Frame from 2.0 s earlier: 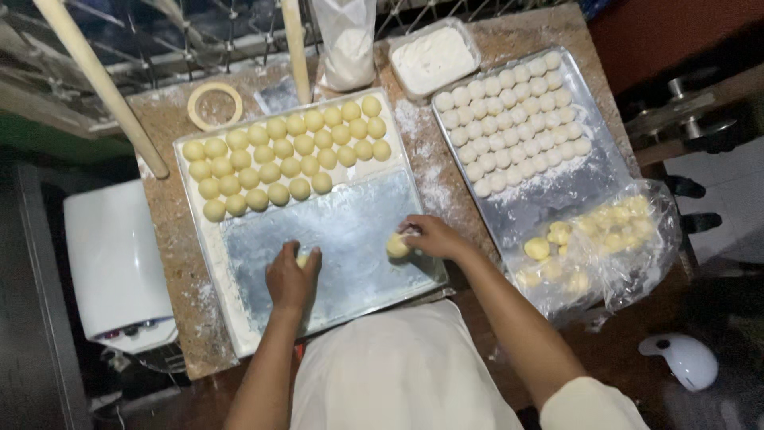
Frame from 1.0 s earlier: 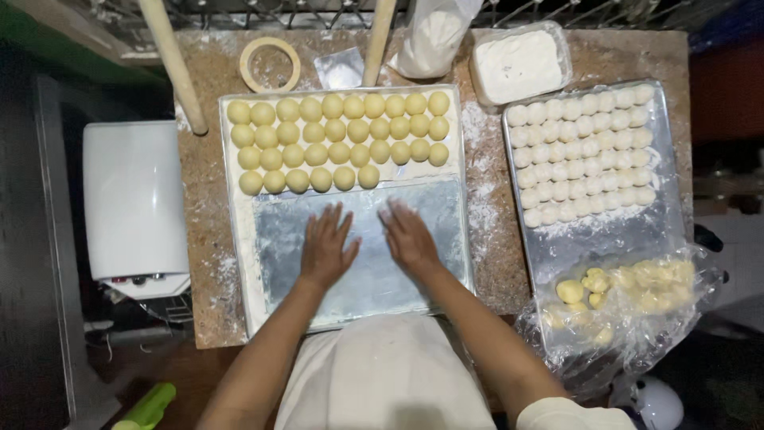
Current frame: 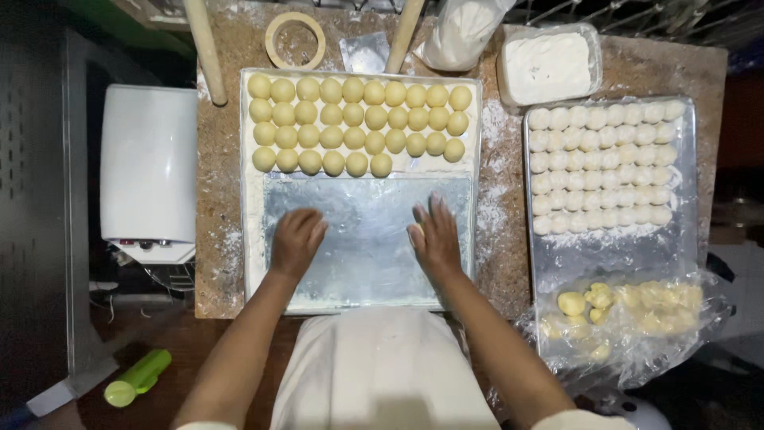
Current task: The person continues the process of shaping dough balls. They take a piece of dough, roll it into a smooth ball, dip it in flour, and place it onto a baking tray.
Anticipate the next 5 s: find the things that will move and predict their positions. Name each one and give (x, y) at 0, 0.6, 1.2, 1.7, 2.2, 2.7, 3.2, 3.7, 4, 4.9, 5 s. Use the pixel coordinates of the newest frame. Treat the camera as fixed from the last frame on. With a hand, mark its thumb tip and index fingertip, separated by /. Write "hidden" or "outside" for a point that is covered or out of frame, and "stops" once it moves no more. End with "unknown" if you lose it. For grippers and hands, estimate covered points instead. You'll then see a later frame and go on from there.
left hand: (328, 223)/(327, 213) (325, 250)/(330, 244) (347, 211)/(347, 203) (354, 200)/(353, 192) (328, 227)/(327, 227) (337, 249)/(335, 249) (370, 241)/(365, 241) (347, 217)/(342, 218) (349, 218)/(343, 219) (343, 235)/(340, 236) (375, 248)/(369, 247)
right hand: (410, 226)/(413, 204) (415, 250)/(415, 232) (396, 215)/(398, 194) (394, 211)/(392, 198) (418, 228)/(425, 232) (409, 250)/(416, 255) (384, 240)/(393, 245) (406, 222)/(417, 229) (397, 225)/(405, 228) (412, 243)/(441, 213) (411, 246)/(438, 219)

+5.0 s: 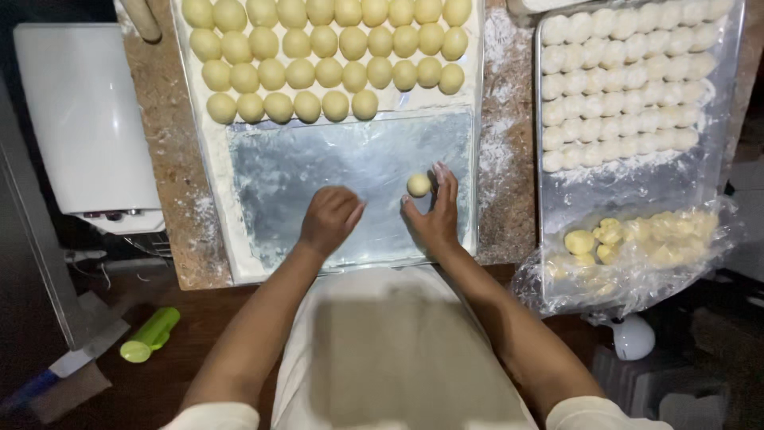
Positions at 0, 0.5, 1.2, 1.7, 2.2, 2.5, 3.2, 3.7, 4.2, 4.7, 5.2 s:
dough ball: (418, 185) (418, 185) hidden hidden hidden hidden (386, 215) (405, 230) (419, 251) (412, 237) (395, 241)
left hand: (365, 203)/(358, 204) (334, 179)/(327, 181) (308, 183)/(296, 165) (306, 181)/(294, 166) (314, 179)/(296, 166) (314, 177)/(296, 164) (312, 176)/(295, 165) (419, 253)/(402, 200) (437, 268)/(424, 218) (380, 200)/(406, 180) (370, 196)/(390, 174)
right hand: (405, 198)/(434, 165) (407, 197)/(435, 166) (361, 194)/(371, 193) (410, 191)/(421, 197) (371, 200)/(378, 202) (382, 199)/(387, 199) (386, 224)/(385, 207) (417, 215)/(401, 205) (421, 248)/(418, 234) (411, 253)/(415, 235) (404, 238)/(396, 228)

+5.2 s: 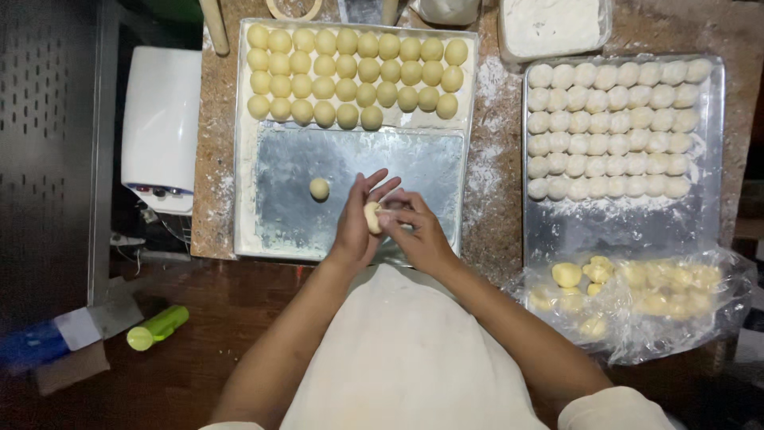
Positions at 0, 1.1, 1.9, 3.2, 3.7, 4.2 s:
dough ball: (372, 217) (389, 211) (396, 206) (472, 107) (525, 21) (528, 30)
left hand: (358, 177)/(382, 170) (383, 187)/(402, 182) (416, 217)/(403, 184) (412, 207)/(398, 169) (407, 213)/(401, 182) (408, 210)/(402, 180)
right hand: (382, 218)/(377, 210) (392, 217)/(390, 208) (406, 205)/(406, 195) (472, 116)/(472, 109) (523, 26)/(529, 14) (519, 46)/(520, 33)

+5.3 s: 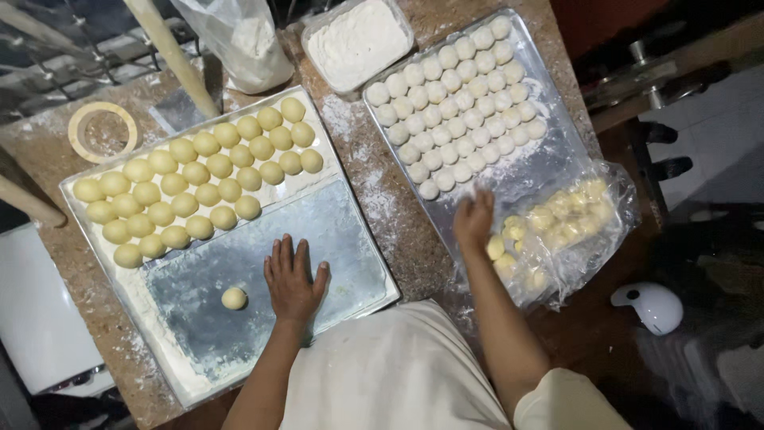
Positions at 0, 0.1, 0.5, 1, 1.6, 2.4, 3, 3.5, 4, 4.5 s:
dough ball: (450, 188) (459, 198) (440, 210) stops
dough ball: (234, 299) (234, 299) (234, 299) (235, 290) (339, 172) (341, 66) (337, 66) (339, 62) (387, 72) (460, 202)
left hand: (326, 264)/(305, 242) (325, 264)/(303, 242) (292, 284)/(267, 264) (245, 292)/(223, 278) (307, 268)/(266, 249) (304, 269)/(273, 252) stops
right hand: (464, 197)/(472, 183) (459, 207)/(467, 189) (437, 221)/(452, 198) (388, 221)/(397, 189) (334, 176)/(338, 155) (334, 75)/(343, 66) (334, 70)/(332, 55) (338, 72)/(330, 41) (384, 79)/(385, 58) (467, 200)/(476, 182)

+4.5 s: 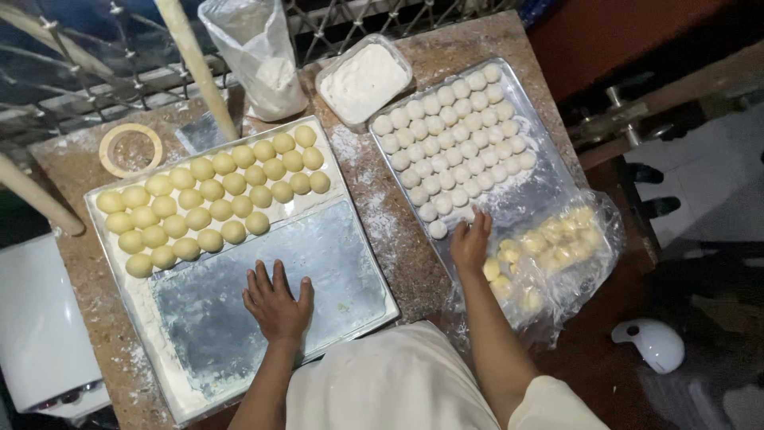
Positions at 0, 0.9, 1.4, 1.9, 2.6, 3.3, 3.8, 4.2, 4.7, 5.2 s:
yellow dough piece: (491, 269) (423, 270) (279, 312) (269, 310) (248, 306) stops
clear plastic sheet: (556, 257) (556, 257) (560, 267) (560, 276) (578, 271) (397, 319) (408, 329) (398, 334) (376, 314) (386, 316)
left hand: (307, 280)/(279, 263) (325, 279)/(302, 256) (292, 310)/(279, 299) (280, 302)/(269, 297) (419, 317)/(387, 281) (375, 224)/(336, 239) (374, 316)/(384, 292) (370, 312)/(387, 284) (314, 256)/(283, 217) (371, 280)/(365, 233)
right hand: (464, 222)/(472, 206) (414, 281)/(418, 259) (523, 274)/(542, 245) (565, 261)/(561, 252) (421, 364)/(441, 377) (393, 320)/(394, 307) (394, 286)/(383, 285) (389, 321)/(371, 255) (395, 267)/(390, 238) (378, 272)/(373, 235)

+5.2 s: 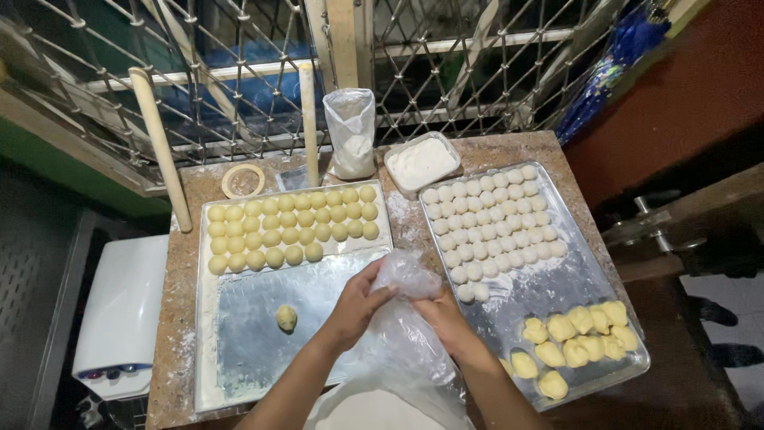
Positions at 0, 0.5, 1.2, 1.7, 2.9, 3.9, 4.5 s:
clear plastic sheet: (403, 322) (403, 321) (380, 306) (390, 290) (394, 301) (390, 301) (386, 297)
left hand: (397, 287)/(400, 256) (392, 299)/(386, 268) (360, 278)/(349, 273) (378, 280)/(375, 275) (379, 293)/(380, 285) (366, 287)/(375, 295) (370, 286)/(377, 293)
right hand: (404, 297)/(405, 271) (399, 306)/(404, 286) (421, 349)/(409, 319) (391, 311)/(388, 288) (399, 303)/(394, 284) (402, 290)/(407, 280) (400, 292)/(391, 280)

